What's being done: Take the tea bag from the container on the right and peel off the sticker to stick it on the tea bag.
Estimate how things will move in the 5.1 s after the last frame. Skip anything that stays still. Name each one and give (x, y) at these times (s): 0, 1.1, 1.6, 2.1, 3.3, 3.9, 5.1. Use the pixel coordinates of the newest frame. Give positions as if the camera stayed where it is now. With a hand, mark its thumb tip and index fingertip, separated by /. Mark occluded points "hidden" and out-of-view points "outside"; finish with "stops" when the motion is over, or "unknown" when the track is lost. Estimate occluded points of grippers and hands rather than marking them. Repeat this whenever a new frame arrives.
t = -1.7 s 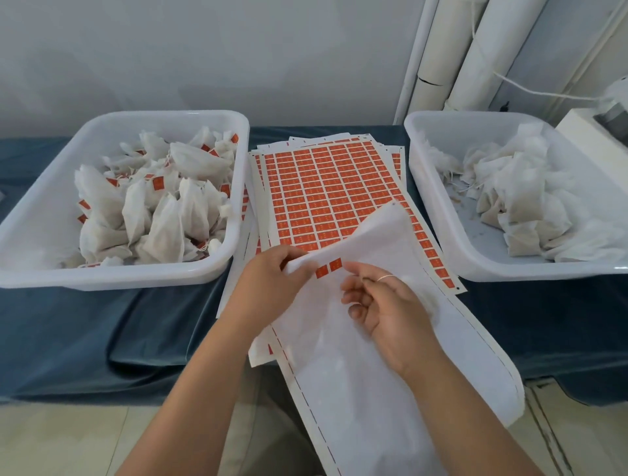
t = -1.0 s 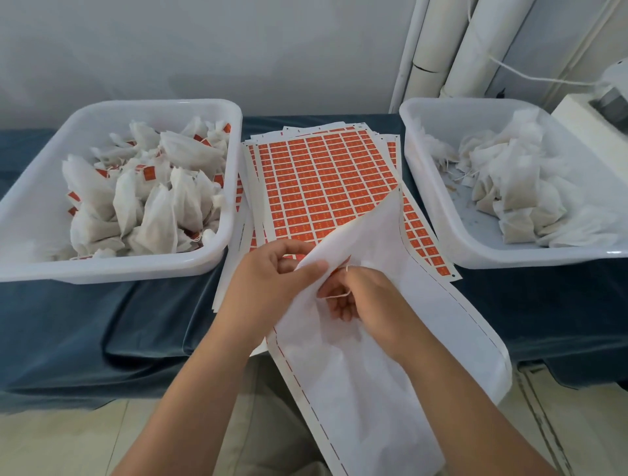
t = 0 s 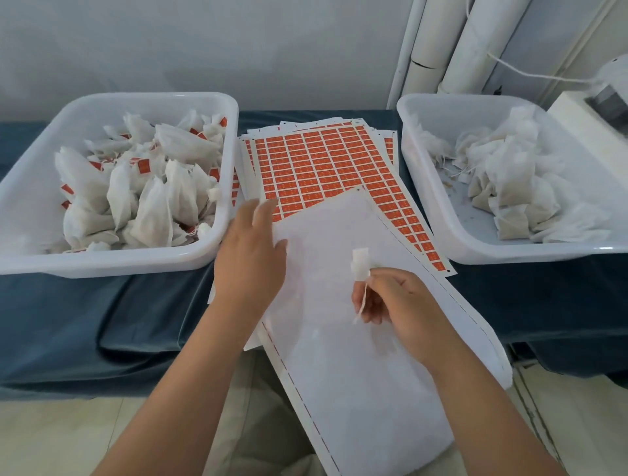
white tea bag: hidden (376, 288) (355, 346) (378, 342) (368, 343) (358, 349) (344, 331)
white sticker backing sheet: (358, 339) (387, 347) stops
small orange sticker: (360, 263) (342, 223) (365, 243) (382, 265) (379, 274) (384, 286) (359, 282)
left hand: (288, 238)/(275, 204) (333, 212)/(341, 218) (363, 243)/(380, 251) (373, 259)/(387, 252) (359, 269)/(381, 260) (376, 282)/(375, 262) (354, 271)/(366, 281)
right hand: (372, 284)/(356, 308) (398, 281)/(408, 297) (372, 252)/(384, 260) (386, 243)/(394, 252) (385, 250)/(392, 256) (381, 256)/(384, 262) (368, 271)/(364, 294)

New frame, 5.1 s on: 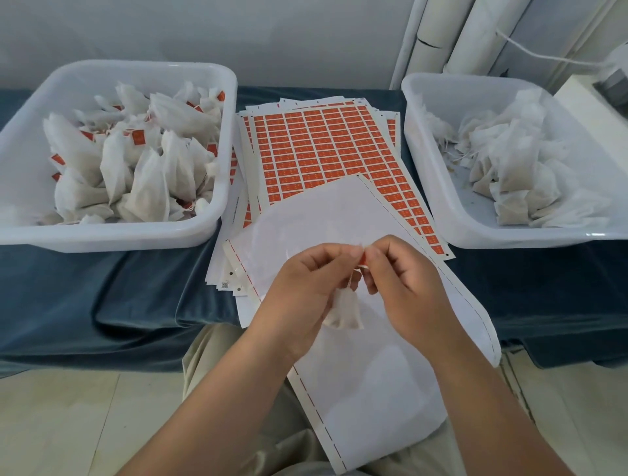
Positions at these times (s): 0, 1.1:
white tea bag: (343, 309) (313, 314)
small orange sticker: (360, 261) (330, 231)
left hand: (355, 249)/(366, 260) (325, 226)/(331, 235)
right hand: (369, 250)/(364, 272) (373, 255)/(343, 292)

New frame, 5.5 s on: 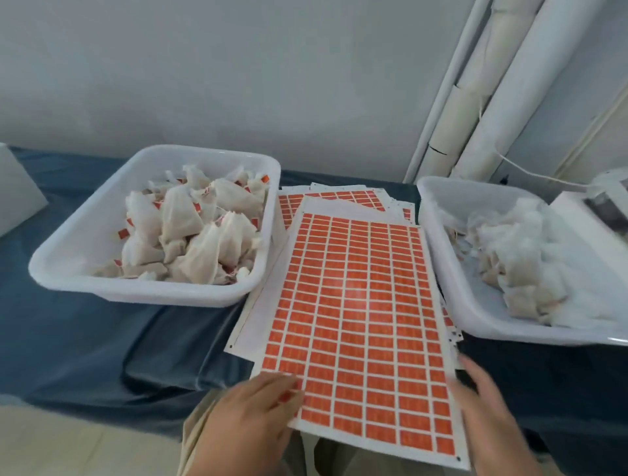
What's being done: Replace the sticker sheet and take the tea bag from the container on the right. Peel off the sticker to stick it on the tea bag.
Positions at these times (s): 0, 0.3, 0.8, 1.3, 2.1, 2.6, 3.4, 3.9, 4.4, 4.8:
white tea bag: hidden hidden hidden (519, 251) (516, 236) (397, 311) (358, 331) (348, 355) (359, 415) (390, 393)
sheet of orange stickers: (358, 309) (344, 292) (341, 274) (342, 275) (346, 269) stops
left hand: (292, 475)/(306, 424) (302, 427)/(300, 390) (324, 377)/(308, 334) (327, 365)/(318, 325) (344, 359)/(323, 315) (406, 297)/(396, 273) (352, 296)/(366, 290) (381, 337)/(380, 357) (378, 357)/(376, 395) (254, 356)/(245, 383)
right hand: (424, 392)/(446, 360) (426, 363)/(438, 341) (422, 356)/(417, 358) (486, 254)/(495, 254) (537, 224)/(546, 209) (418, 293)/(410, 272) (375, 326)/(363, 327) (387, 334)/(403, 371) (417, 317)/(403, 341) (394, 321)/(375, 345)

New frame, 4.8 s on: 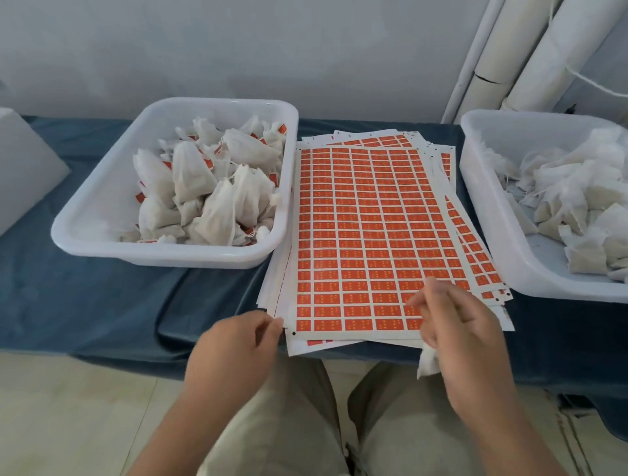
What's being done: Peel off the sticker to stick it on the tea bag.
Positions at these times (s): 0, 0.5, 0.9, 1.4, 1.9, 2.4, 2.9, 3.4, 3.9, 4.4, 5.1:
white tea bag: (428, 361) (433, 354) (440, 354) hidden hidden hidden (417, 365) (407, 366) (407, 324) (394, 296) (396, 313)
small orange sticker: (304, 325) (304, 325) (314, 316) (326, 300) (336, 315) (336, 313) (405, 283) (389, 283) (377, 280) (369, 255) (378, 242)
left hand: (278, 319)/(270, 345) (286, 316)/(297, 330) (305, 306)/(314, 318) (309, 298)/(323, 296) (325, 310)/(337, 312) (320, 313)/(333, 314) (289, 316)/(273, 294) (384, 290)/(390, 302) (372, 279)/(381, 285) (368, 262)/(379, 264) (373, 246)/(383, 255)
right hand: (433, 282)/(410, 308) (322, 332)/(333, 297) (326, 328)/(325, 297) (337, 309)/(335, 292) (344, 306)/(351, 332) (344, 302)/(339, 311) (424, 275)/(418, 278) (416, 278)/(398, 277) (428, 259)/(411, 243) (463, 230)/(411, 234) (434, 264)/(405, 272)

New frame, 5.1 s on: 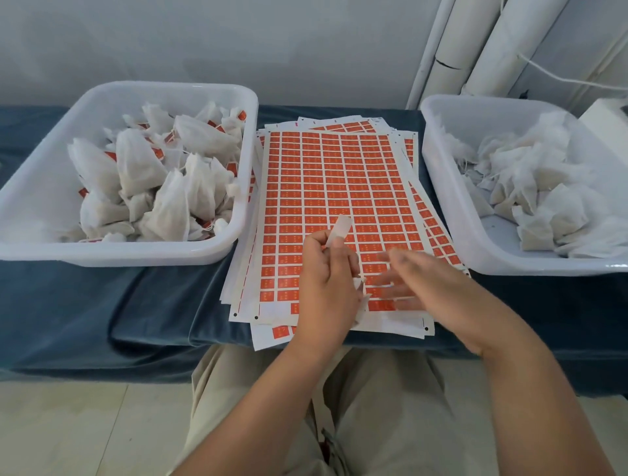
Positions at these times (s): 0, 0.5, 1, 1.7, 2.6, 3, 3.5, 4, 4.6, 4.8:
white tea bag: (359, 299) (340, 315) (325, 310) (344, 309) (346, 311) (325, 323) (305, 332) (298, 334) (305, 319) (310, 326)
small orange sticker: (339, 230) (340, 231) (342, 237) (353, 264) (361, 266) (346, 264) (338, 271) (339, 283) (336, 262) (335, 264)
left hand: (334, 234)/(345, 242) (333, 235)/(345, 244) (336, 240)/(340, 247) (350, 259)/(361, 266) (343, 244)/(370, 267) (338, 253)/(353, 245) (340, 264)/(355, 261) (338, 276)/(349, 277) (325, 252)/(333, 255) (333, 259)/(343, 259)
right hand: (390, 248)/(366, 258) (352, 305)/(344, 296) (390, 283)/(391, 307) (360, 255)/(368, 266) (361, 240)/(360, 248) (356, 240)/(357, 247) (353, 247)/(355, 255) (350, 252)/(349, 261) (347, 250)/(349, 254) (340, 262)/(330, 261)

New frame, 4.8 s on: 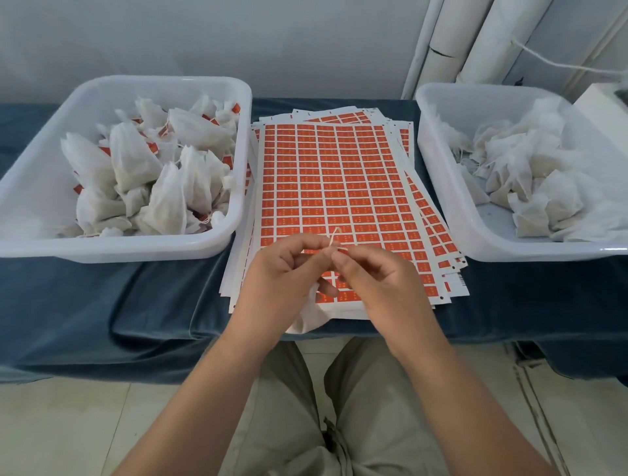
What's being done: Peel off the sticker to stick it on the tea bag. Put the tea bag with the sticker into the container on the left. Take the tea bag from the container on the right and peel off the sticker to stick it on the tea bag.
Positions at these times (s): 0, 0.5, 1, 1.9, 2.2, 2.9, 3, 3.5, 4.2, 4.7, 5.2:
white tea bag: (309, 314) (261, 284) (205, 248) hidden hidden hidden (132, 173) stops
white tea bag: (475, 186) (475, 186) (475, 186) (475, 186) (468, 173) (510, 119) (509, 112) (371, 222) (336, 257) (341, 297) (393, 327)
small orange sticker: (332, 252) (349, 257) (207, 155) hidden hidden hidden hidden hidden hidden hidden hidden
left hand: (330, 248)/(340, 247) (343, 254)/(349, 259) (200, 147)/(209, 160) (159, 125)/(134, 124) (141, 114)/(141, 146) (185, 90)/(186, 89) (301, 124)/(303, 125) (385, 215)/(400, 214) (367, 240)/(368, 251) (366, 277)/(374, 301) (320, 296)/(325, 299)
right hand: (337, 250)/(327, 249) (356, 256)/(340, 267) (361, 255)/(341, 280) (522, 182)/(509, 193) (457, 199)/(445, 201) (517, 148)/(504, 123) (512, 150)/(499, 120) (349, 287)/(355, 233) (372, 235)/(371, 264) (400, 246)/(409, 283) (460, 243)/(451, 282)

